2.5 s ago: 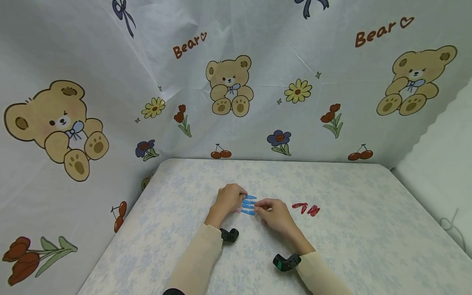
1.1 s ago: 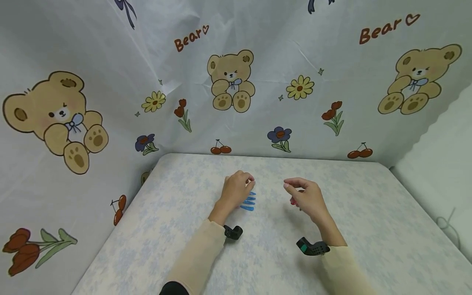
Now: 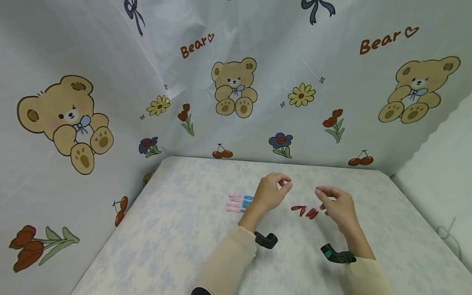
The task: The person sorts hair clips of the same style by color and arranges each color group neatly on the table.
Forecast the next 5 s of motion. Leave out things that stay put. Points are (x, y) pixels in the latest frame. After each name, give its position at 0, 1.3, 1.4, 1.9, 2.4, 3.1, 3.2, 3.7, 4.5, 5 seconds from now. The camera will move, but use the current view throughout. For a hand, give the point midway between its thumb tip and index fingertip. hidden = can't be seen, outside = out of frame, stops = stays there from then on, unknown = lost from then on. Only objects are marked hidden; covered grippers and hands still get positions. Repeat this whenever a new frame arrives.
left hand: (295, 183) (307, 202) (307, 202) (305, 210) (301, 208) stops
right hand: (321, 189) (327, 203) (327, 204) (324, 208) (321, 212) (320, 212) (321, 213) (321, 215) stops

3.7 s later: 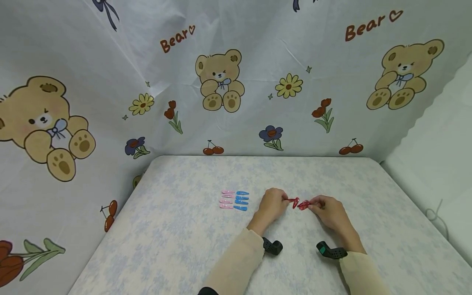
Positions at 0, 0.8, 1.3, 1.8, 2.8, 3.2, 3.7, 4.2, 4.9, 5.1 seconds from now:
red hair clip: (291, 200) (292, 200) (291, 200) (291, 200) (292, 197) (288, 193) (278, 189) (268, 189) (254, 187) (253, 186)
red hair clip: (305, 206) (302, 204) (302, 204) (302, 204) (302, 197) (300, 196) (292, 194) (285, 192) (274, 192) (270, 192)
left hand: (293, 202) (292, 202) (292, 202) (292, 202) (292, 199) (288, 196) (279, 192) (269, 190) (255, 188) (253, 187)
right hand: (314, 207) (312, 207) (312, 208) (313, 207) (311, 199) (310, 197) (302, 194) (296, 192) (284, 192) (280, 192)

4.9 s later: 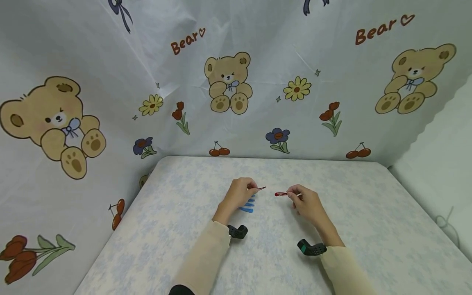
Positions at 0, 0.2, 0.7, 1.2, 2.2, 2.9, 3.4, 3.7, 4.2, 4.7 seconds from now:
red hair clip: (281, 194) (277, 194) (267, 197) (262, 200) stops
right hand: (291, 194) (287, 195) (276, 199) (272, 200) stops

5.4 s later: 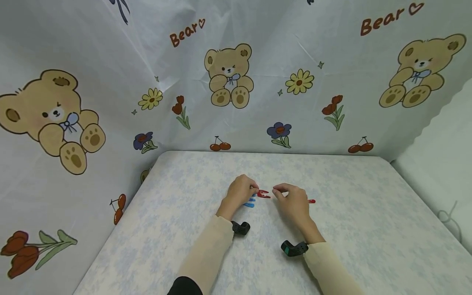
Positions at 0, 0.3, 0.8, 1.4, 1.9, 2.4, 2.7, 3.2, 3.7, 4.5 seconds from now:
right hand: (277, 190) (284, 189) (294, 191) (302, 193) (309, 193) (317, 195) (318, 198) (318, 202) stops

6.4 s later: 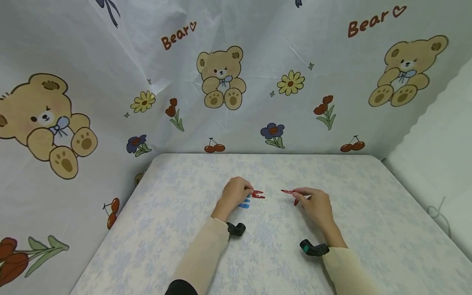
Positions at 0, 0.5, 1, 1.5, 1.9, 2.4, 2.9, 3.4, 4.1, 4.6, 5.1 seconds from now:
red hair clip: (288, 192) (281, 189) (274, 189) (267, 189) (264, 190) (262, 193) (260, 197) (257, 201) stops
right hand: (297, 193) (291, 191) (283, 191) (276, 191) (272, 192) (270, 194) (267, 199) (266, 202) stops

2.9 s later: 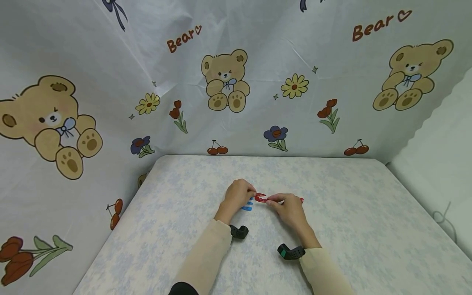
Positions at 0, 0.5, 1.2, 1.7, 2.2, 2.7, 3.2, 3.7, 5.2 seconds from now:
right hand: (270, 202) (269, 204) (269, 206) (269, 207) (270, 207) (270, 208) (271, 206) (282, 195) (304, 199)

